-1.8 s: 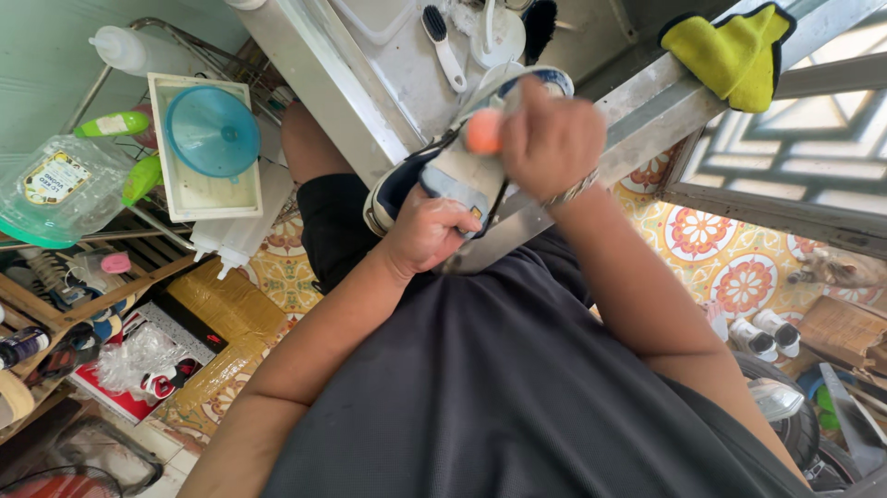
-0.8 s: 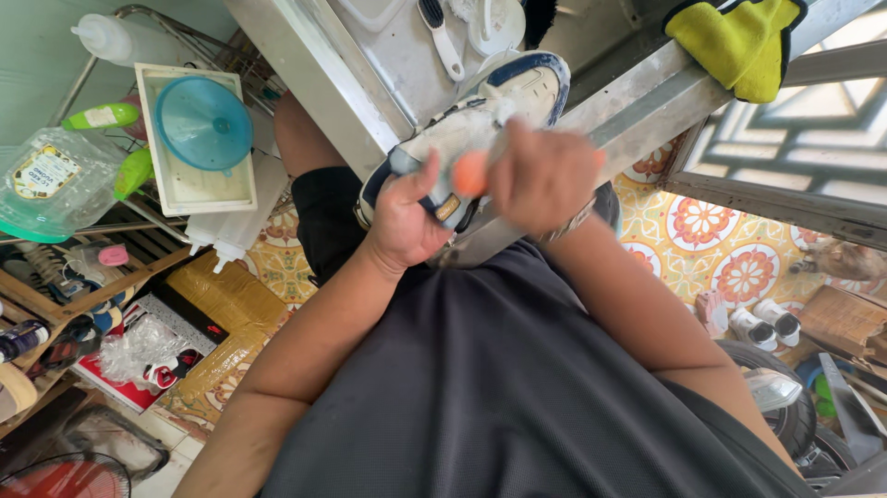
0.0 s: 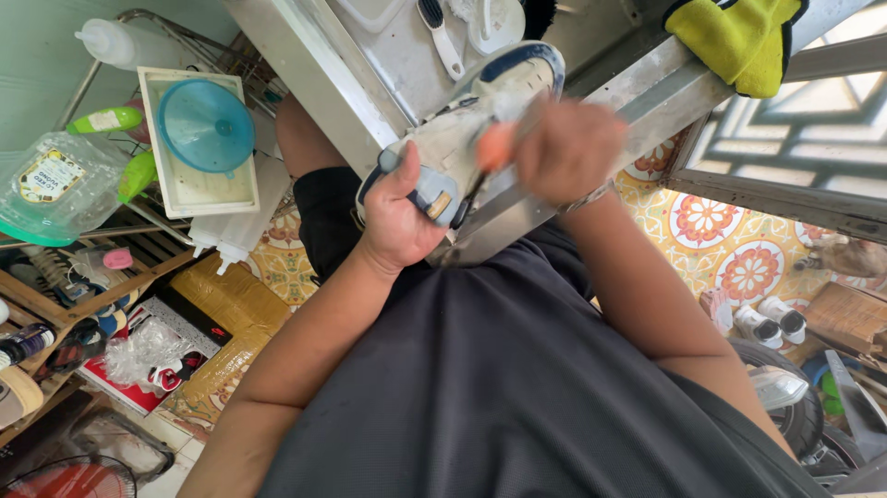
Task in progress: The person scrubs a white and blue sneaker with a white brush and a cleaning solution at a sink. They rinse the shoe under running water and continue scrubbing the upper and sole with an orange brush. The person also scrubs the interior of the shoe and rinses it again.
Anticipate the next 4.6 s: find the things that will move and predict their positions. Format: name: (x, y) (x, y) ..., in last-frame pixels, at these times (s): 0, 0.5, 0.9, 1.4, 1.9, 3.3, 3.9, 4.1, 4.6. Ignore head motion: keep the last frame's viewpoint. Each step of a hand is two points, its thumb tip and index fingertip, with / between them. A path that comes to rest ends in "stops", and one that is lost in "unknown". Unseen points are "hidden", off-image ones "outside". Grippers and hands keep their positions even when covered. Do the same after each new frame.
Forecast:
white and blue sneaker: (460, 138) (439, 160) (440, 162) (446, 160) (444, 150) (433, 168) (426, 174) (433, 167) (435, 163)
orange scrub brush: (499, 145) (526, 113) (514, 127) (517, 145) (486, 178) (544, 108) (555, 131) (566, 149) (518, 179)
left hand: (408, 146)/(461, 129) (412, 157)/(449, 138) (441, 150)/(469, 138) (431, 147)/(464, 134) (395, 139)/(442, 124) (480, 207)/(496, 173) (510, 247)/(500, 165) (504, 248)/(499, 170) (500, 236)/(509, 175)
right hand: (526, 126)/(534, 92) (527, 132)/(542, 133) (515, 151)/(530, 147) (517, 166)/(534, 166) (506, 180)/(512, 170) (536, 144)/(552, 136) (546, 153)/(552, 112) (553, 167)/(559, 150) (534, 179)/(538, 170)

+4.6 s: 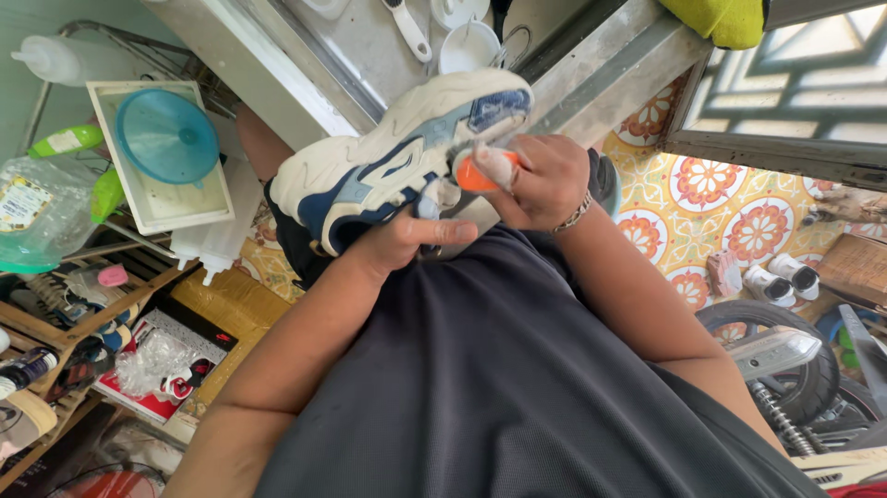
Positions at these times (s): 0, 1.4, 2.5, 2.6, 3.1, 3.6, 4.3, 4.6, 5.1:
white and blue sneaker: (395, 163) (351, 132) (425, 164) (422, 166) (434, 162) (443, 144) (428, 164) (427, 165) (432, 177)
orange scrub brush: (485, 170) (500, 20) (453, 106) (465, 88) (464, 139) (445, 190) (496, 94) (494, 82) (492, 110)
left hand: (469, 231)/(475, 166) (381, 196)/(344, 123) (445, 207)/(437, 146) (443, 204)/(433, 143) (449, 241)/(439, 146) (451, 244)/(444, 138) (459, 216)/(443, 158) (454, 219)/(449, 159) (449, 234)/(443, 164)
right hand: (502, 167)/(503, 159) (502, 34)/(507, 1) (472, 130)/(465, 119) (480, 107)/(485, 106) (468, 150)/(459, 130) (465, 208)/(446, 174) (495, 114)/(497, 72) (481, 102)/(502, 99) (493, 128)/(514, 139)

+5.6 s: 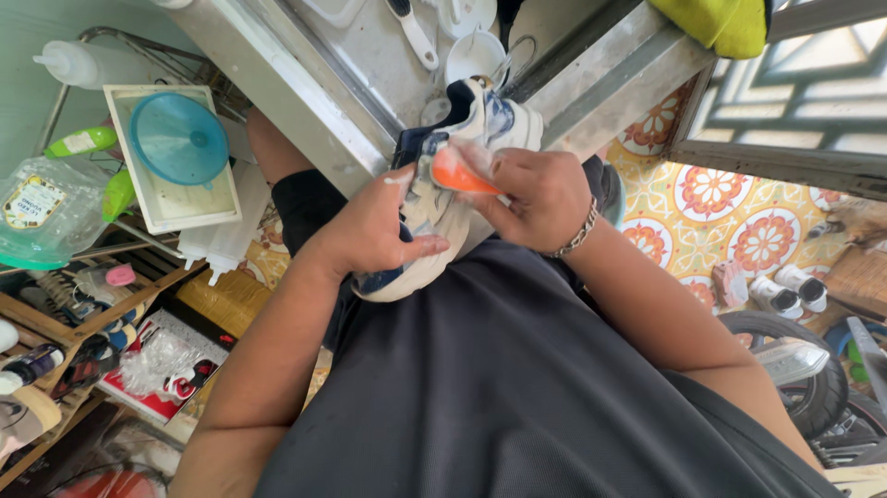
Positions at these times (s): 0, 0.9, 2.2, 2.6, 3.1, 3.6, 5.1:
white and blue sneaker: (441, 196) (438, 206) (456, 149) (450, 138) (449, 142) (439, 130) (472, 102)
orange scrub brush: (464, 170) (473, 165) (526, 141) (508, 158) (525, 144) (473, 205) (539, 152)
left hand: (449, 247)/(448, 171) (448, 257)/(450, 191) (487, 205)/(467, 160) (499, 199)/(490, 163) (499, 204)/(485, 167) (494, 213)/(482, 180) (430, 122)/(458, 106)
right hand: (480, 199)/(509, 195) (495, 196)/(486, 153) (552, 113)/(554, 133) (528, 121)/(542, 124) (542, 105)/(555, 120) (500, 183)/(503, 159) (582, 104)/(583, 136)

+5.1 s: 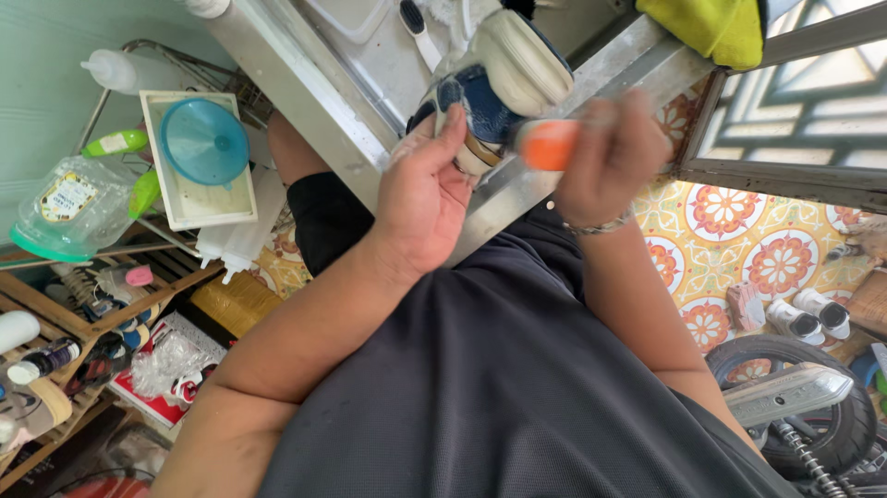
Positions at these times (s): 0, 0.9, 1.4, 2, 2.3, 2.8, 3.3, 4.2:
white and blue sneaker: (492, 90) (451, 83) (442, 79) (435, 84) (483, 118) (497, 99) outside outside
orange scrub brush: (554, 144) (529, 114) (464, 190) (442, 186) (581, 74) (570, 34) (561, 1) outside
black long-handled brush: (520, 8) (520, 8) (520, 8) (520, 8) (520, 8) (520, 8) (520, 8) outside
left hand: (450, 108)/(478, 94) (448, 142)/(457, 123) (427, 136)/(436, 110) (420, 148)/(428, 130) (455, 177)/(450, 144) (402, 144)/(379, 110) (344, 20)/(406, 2) outside
right hand: (599, 97)/(598, 130) (545, 89)/(554, 98) (508, 136)/(511, 129) (494, 139)/(506, 136) (629, 53)/(551, 78) (522, 126)/(487, 117) outside (530, 14)/(536, 10)

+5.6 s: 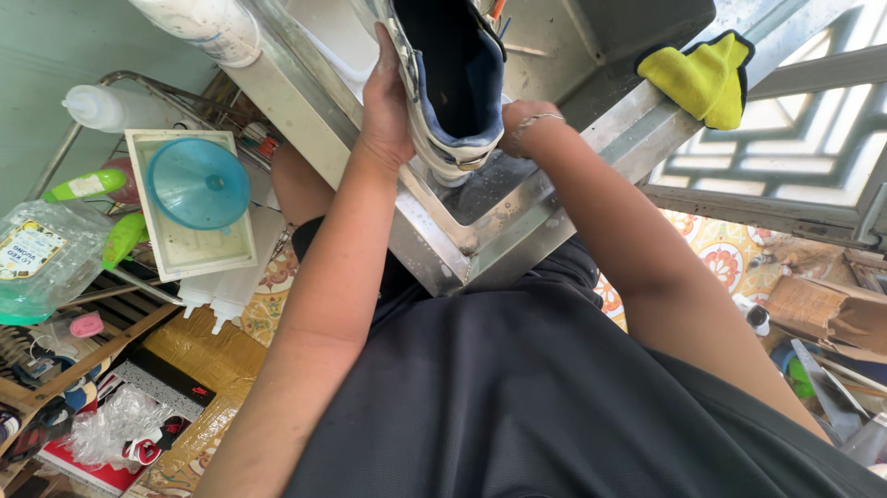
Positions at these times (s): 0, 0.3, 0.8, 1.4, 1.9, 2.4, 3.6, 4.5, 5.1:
white and blue sneaker: (446, 76) (457, 73) (503, 106) (505, 116) (503, 116) (510, 112) (505, 135) (510, 143) (497, 124)
black long-handled brush: hidden (595, 98) (552, 113) (569, 136) (549, 172) (549, 180) (533, 200) (549, 177) (561, 160)
left hand: (379, 27)/(443, 14) (394, 29)/(457, 20) (485, 94)/(492, 90) (460, 78)/(487, 77) (464, 82)/(497, 82) (512, 112)/(501, 92) (509, 108)/(508, 95) (482, 90)/(515, 94) (462, 76)/(489, 65)
right hand: (505, 135)/(505, 131) (604, 138)/(601, 90) (544, 120)/(552, 104) (554, 129)/(556, 124) (537, 160)/(550, 160) (566, 211)/(557, 192) (571, 221)/(547, 200) (553, 159)/(569, 126) (539, 144)/(543, 143)

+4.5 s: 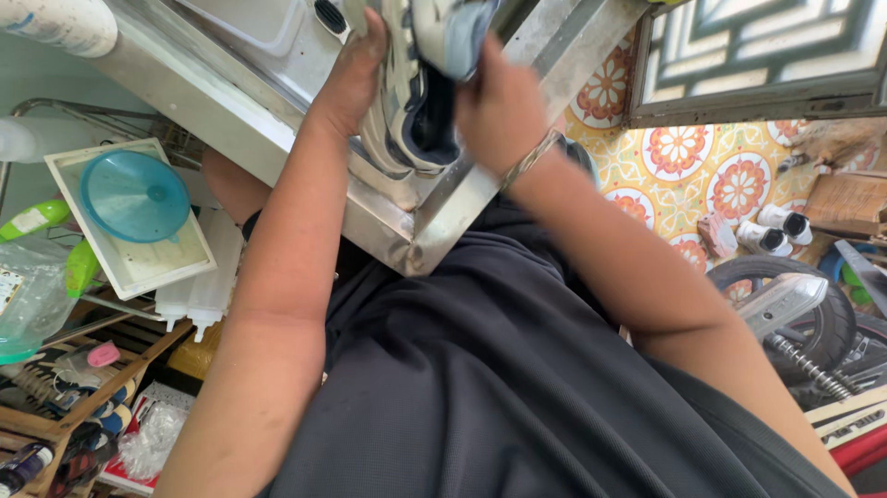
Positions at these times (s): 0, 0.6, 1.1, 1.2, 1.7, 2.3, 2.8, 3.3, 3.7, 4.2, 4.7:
white and blue sneaker: (423, 69) (406, 52) (391, 21) (383, 17) (404, 28) outside outside outside (408, 3) (420, 19) (428, 32)
black long-handled brush: (462, 92) (468, 69) (437, 85) (415, 84) (437, 24) (433, 31) (418, 44) (440, 33) (479, 68) (486, 51) (502, 85)
left hand: (365, 9)/(419, 14) outside outside outside outside outside outside outside outside outside (424, 1)/outside
right hand: (464, 73)/(470, 30) (450, 62)/(454, 60) (436, 91)/(440, 91) (427, 104)/(416, 91) (452, 29)/(463, 48) (462, 43)/(454, 31) (441, 51)/(435, 42) (453, 44)/(447, 27) (466, 70)/(484, 65) (488, 57)/(501, 57) (510, 92)/(503, 74)

